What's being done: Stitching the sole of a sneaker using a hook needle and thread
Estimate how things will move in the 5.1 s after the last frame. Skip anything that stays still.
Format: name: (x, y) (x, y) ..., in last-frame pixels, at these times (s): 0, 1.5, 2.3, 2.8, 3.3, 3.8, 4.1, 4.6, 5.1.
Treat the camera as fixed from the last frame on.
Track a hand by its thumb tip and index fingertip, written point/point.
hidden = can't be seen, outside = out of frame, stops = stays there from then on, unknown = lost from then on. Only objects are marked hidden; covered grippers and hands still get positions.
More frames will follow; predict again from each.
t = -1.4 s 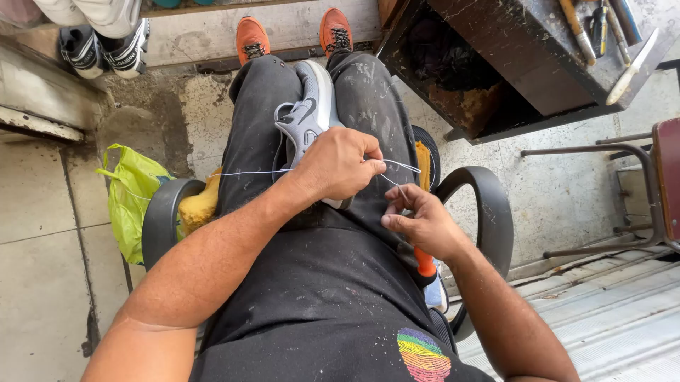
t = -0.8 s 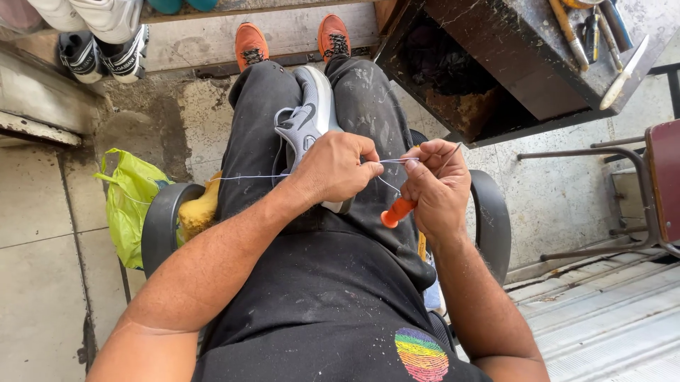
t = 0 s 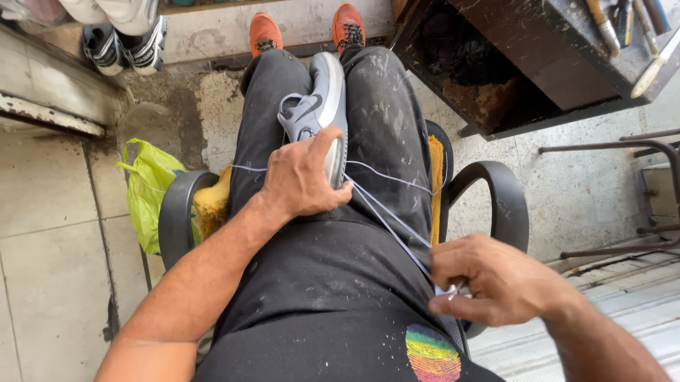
gray sneaker: (319, 115) (317, 132) (317, 132) (317, 132) (328, 131) (307, 151) stops
orange-handled hook needle: (455, 289) (641, 241) (496, 227) (424, 220) (417, 221) (371, 233) stops
white thread: (385, 218) (382, 163) (351, 182) (372, 183) stops
left hand: (347, 183)/(337, 134) (156, 161)/(124, 132) (170, 158)/(161, 192) (165, 154)/(103, 122) (325, 186)/(307, 113) (281, 206)/(273, 142) stops
right hand: (429, 309)/(464, 299) (645, 223)/(641, 224) (330, 198)/(365, 182) (372, 191)/(394, 135) (407, 255)/(416, 218) (382, 256)/(377, 227) (380, 256)/(374, 228) stops

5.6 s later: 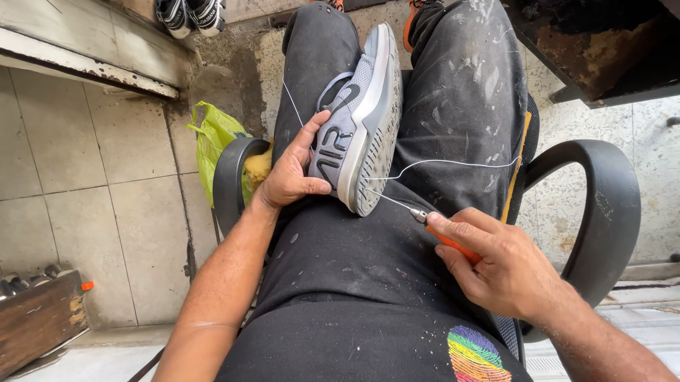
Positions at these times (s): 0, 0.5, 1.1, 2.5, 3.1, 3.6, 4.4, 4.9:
orange-handled hook needle: (427, 222) (429, 222) (441, 220) (393, 204) (399, 200) (381, 197) (374, 199) hidden
left hand: (330, 190)/(326, 114) (333, 194)/(327, 112) (347, 193)/(335, 111) (345, 192)/(349, 115) (342, 187)/(347, 111) (341, 186)/(347, 113) (339, 187)/(347, 115) (356, 189)/(340, 104)
right hand: (445, 248)/(427, 217) (446, 251)/(427, 223) (459, 244)/(438, 218) (408, 225)/(388, 205) (398, 220)/(395, 193) (389, 219)/(375, 195) (380, 214)/(365, 192) (402, 195)/(406, 189)

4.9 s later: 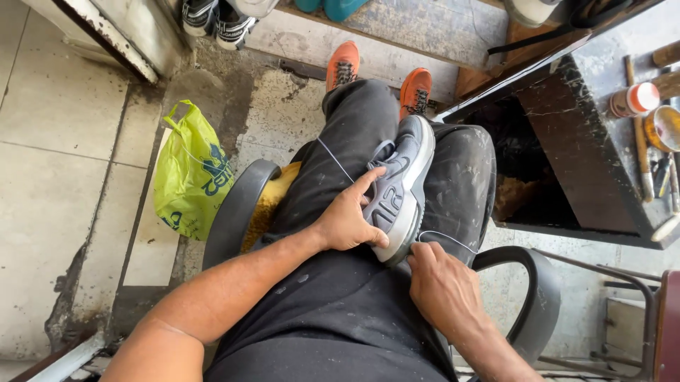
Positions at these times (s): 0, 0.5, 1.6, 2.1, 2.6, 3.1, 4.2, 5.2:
gray sneaker: (402, 189) (445, 160) (455, 170) (456, 170) (458, 173) (452, 169) (452, 174) (443, 163)
white thread: (441, 235) (441, 235) (398, 129) (355, 157) (352, 159) (344, 160) (457, 253) (481, 191)
left hand: (385, 245)/(385, 170) (466, 197)/(458, 136) (367, 110)/(358, 104) (453, 196)/(432, 184) (455, 213)/(463, 191) (449, 207)/(450, 189) (435, 212)/(423, 181) (365, 135)/(365, 111)
right hand: (415, 260)/(417, 256) (485, 203)/(488, 207) (500, 207)/(497, 214) (493, 210)/(488, 211) (498, 216)/(503, 227) (498, 205)/(490, 206) (461, 207)/(475, 204) (479, 217)/(493, 212)

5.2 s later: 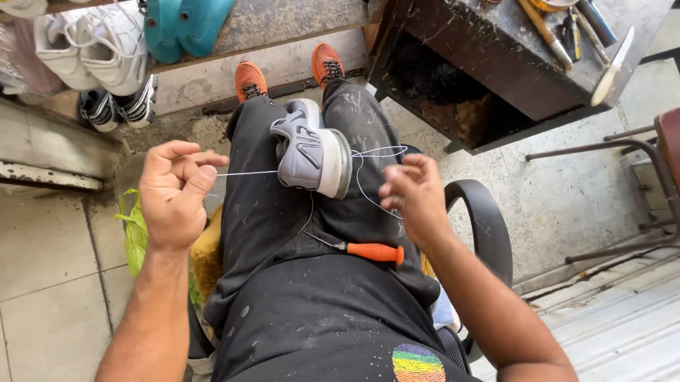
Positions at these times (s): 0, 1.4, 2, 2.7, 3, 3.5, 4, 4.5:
gray sneaker: (312, 151) (298, 146) (293, 167) (293, 167) (293, 167) (305, 166) (309, 156) (292, 152)
orange-handled hook needle: (355, 249) (355, 249) (355, 249) (355, 249) (355, 249) (355, 253) (394, 253) (364, 220)
white thread: (372, 153) (362, 180) (370, 186) (367, 212) (377, 209) (229, 183) stops
left hand: (218, 167)/(202, 148) (330, 189)/(314, 148) (236, 164)/(219, 143) outside outside (293, 208)/(266, 158) (313, 202)/(287, 142) (265, 195)/(254, 145)
right hand: (388, 176)/(404, 163) (402, 192)/(398, 202) (449, 196)/(441, 207) (455, 241)/(456, 262) (471, 227)/(467, 249) (378, 268)/(378, 251) (416, 265)/(400, 248) (377, 237)/(372, 219)

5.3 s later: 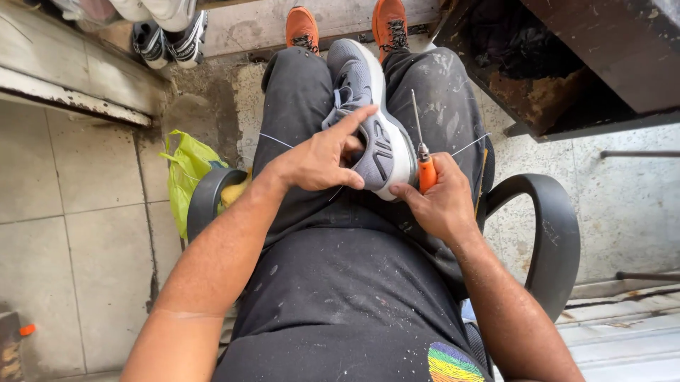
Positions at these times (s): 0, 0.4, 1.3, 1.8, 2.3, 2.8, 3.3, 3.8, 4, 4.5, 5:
gray sneaker: (368, 122) (360, 122) (357, 125) (354, 118) (365, 122) (362, 114) (357, 115) (355, 118) (353, 118) (357, 119) (356, 147)
orange-handled hook needle: (425, 159) (425, 161) (421, 157) (418, 159) (520, 154) (508, 159) (485, 164) (485, 170) (483, 171) (489, 191) (390, 238)
left hand: (361, 187)/(376, 108) (359, 193)/(371, 114) (372, 121)/(386, 90) (350, 141)/(350, 123) (411, 185)/(444, 161) (422, 156)/(433, 164) (450, 176)/(444, 173) (443, 162)/(441, 172) (428, 147)/(428, 156) (398, 184)/(436, 167) (327, 174)/(344, 161)
right hand: (394, 185)/(423, 178) (393, 186)/(423, 178) (398, 183)/(421, 180) (396, 187)/(420, 180) (477, 165)/(503, 174) (483, 177)/(501, 183) (454, 173)/(477, 187) (445, 183)/(471, 194) (446, 183)/(471, 192) (444, 191)/(478, 198) (387, 248)/(403, 235)

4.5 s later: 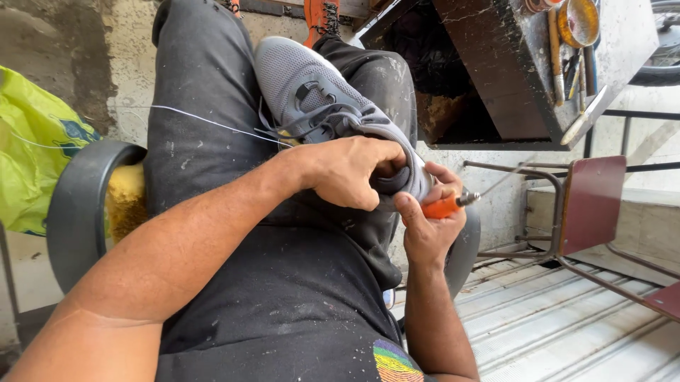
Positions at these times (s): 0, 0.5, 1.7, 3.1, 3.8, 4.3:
gray sneaker: (338, 115) (352, 151) (308, 179) stops
orange-handled hook needle: (455, 203) (352, 242) (368, 254) stops
white thread: (218, 124) (218, 124) (393, 211) (322, 237) (169, 177) (344, 243)
left hand: (370, 188)/(403, 174) (289, 170)/(313, 158) (216, 185)/(220, 171) (123, 119)/(79, 132) (59, 119)/(11, 133) (92, 113)/(30, 129)
right hand: (404, 197)/(430, 205) (345, 251)/(360, 237) (458, 237)/(433, 250) (349, 349)/(362, 336) (338, 323)/(348, 322) (390, 350)/(389, 346)

